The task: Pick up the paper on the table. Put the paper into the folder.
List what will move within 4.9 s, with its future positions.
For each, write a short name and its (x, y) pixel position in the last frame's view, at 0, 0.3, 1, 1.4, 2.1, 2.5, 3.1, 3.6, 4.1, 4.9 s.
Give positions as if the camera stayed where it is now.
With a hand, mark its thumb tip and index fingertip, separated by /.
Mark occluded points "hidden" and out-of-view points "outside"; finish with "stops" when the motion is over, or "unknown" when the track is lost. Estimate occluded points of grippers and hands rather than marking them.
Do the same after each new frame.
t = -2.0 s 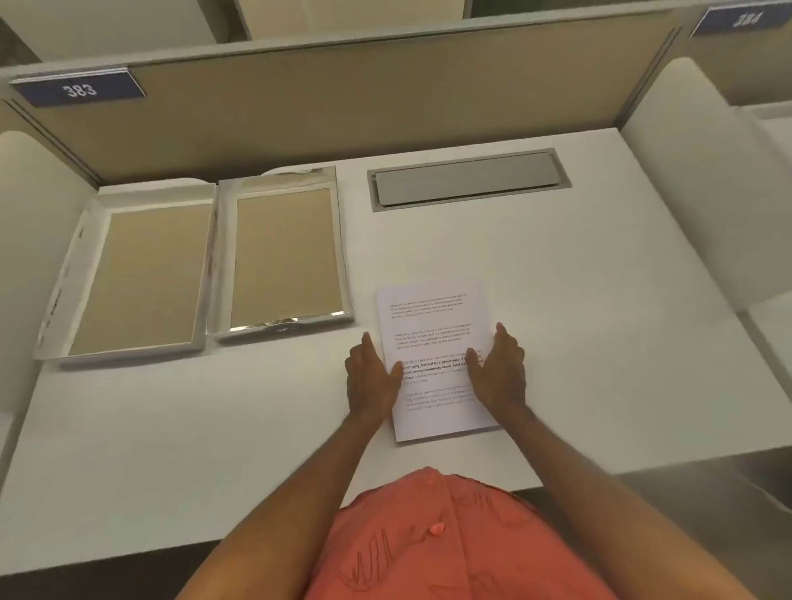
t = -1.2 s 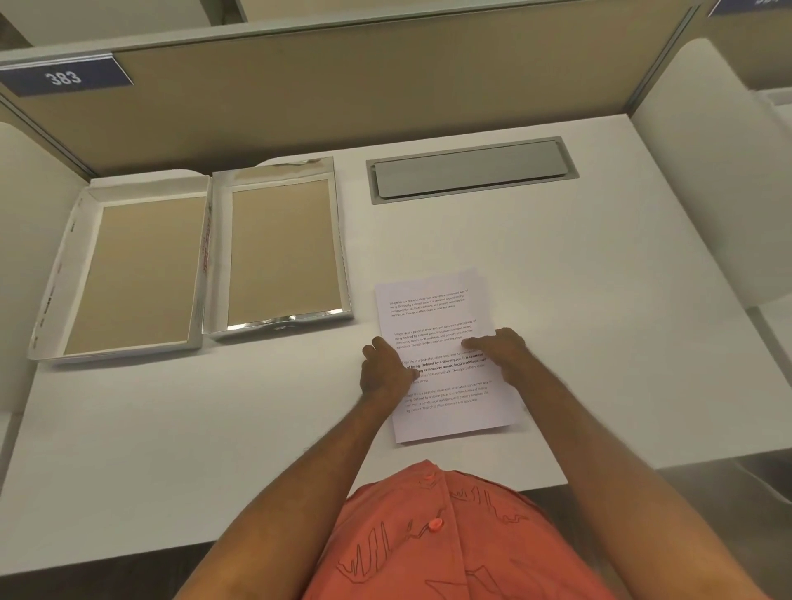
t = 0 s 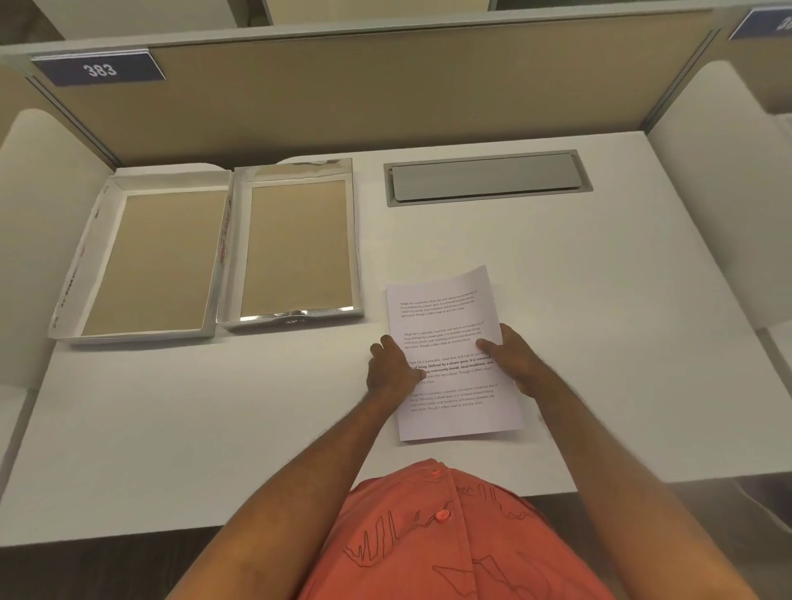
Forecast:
stack of printed white paper: (449, 355) (449, 352) (435, 357) (441, 292) (448, 324) (445, 325) (345, 237) (290, 225) (293, 241) (287, 238)
left hand: (425, 373)/(391, 349) (424, 376)/(393, 350) (392, 337)/(397, 338) (392, 281)/(395, 271) (400, 326)/(397, 301) (398, 342)/(399, 316) (297, 253)/(290, 241) (257, 234)/(260, 229) (260, 250)/(257, 249) (263, 260)/(265, 236)
right hand: (479, 342)/(479, 333) (479, 341)/(482, 330) (469, 344)/(469, 328) (483, 303)/(485, 278) (491, 344)/(480, 310) (484, 348)/(475, 320) (390, 257)/(392, 243) (330, 235)/(339, 233) (329, 252)/(337, 247) (324, 249)/(324, 234)

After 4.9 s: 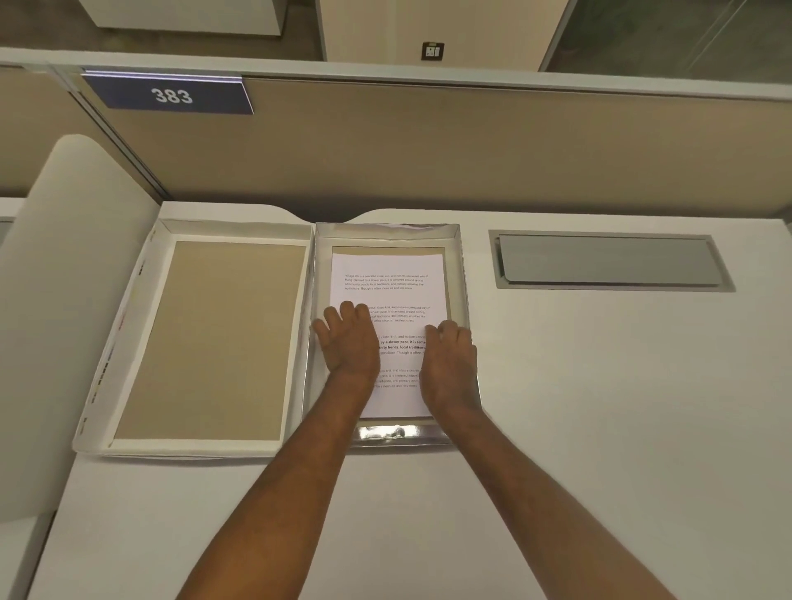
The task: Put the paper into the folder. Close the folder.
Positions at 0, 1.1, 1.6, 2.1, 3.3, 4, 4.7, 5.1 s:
white box folder lid: (208, 336) (208, 336) (222, 337) (220, 337) (347, 319) (385, 329) (390, 331) (394, 334)
left hand: (352, 352)/(354, 319) (194, 339)/(163, 321) (149, 362)/(112, 357) (114, 358)/(107, 341) (333, 330)/(327, 327) (314, 375)/(301, 365) (299, 376)/(301, 351) (298, 375)/(302, 373)
right hand: (434, 349)/(432, 327) (301, 376)/(299, 344) (297, 393)/(297, 357) (299, 393)/(302, 359) (424, 305)/(413, 295) (466, 363)/(470, 360) (482, 370)/(475, 364) (483, 390)/(477, 417)

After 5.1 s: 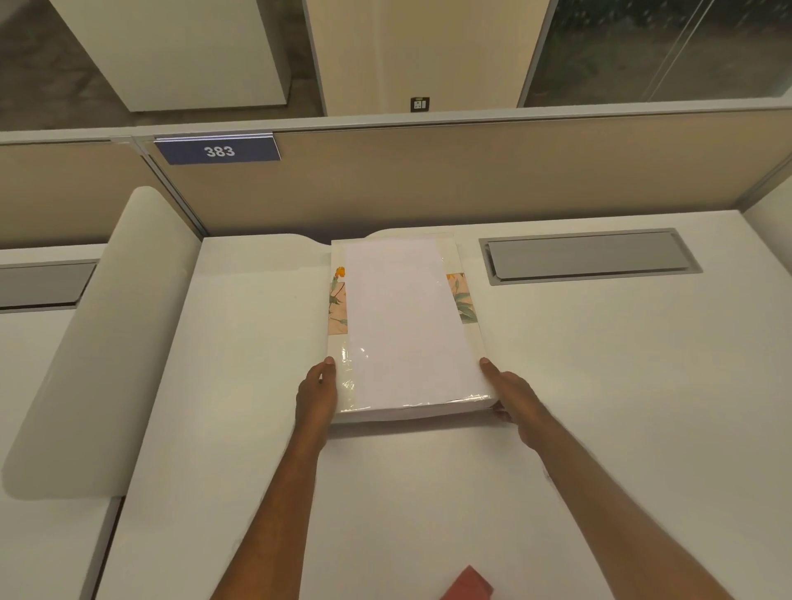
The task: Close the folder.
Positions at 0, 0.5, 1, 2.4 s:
left hand: (326, 360)/(328, 363) (331, 369)/(333, 382) (334, 371)/(332, 382) (359, 350)/(342, 324)
right hand: (483, 362)/(482, 389) (485, 385)/(481, 397) (484, 395)/(480, 400) (461, 364)/(468, 331)

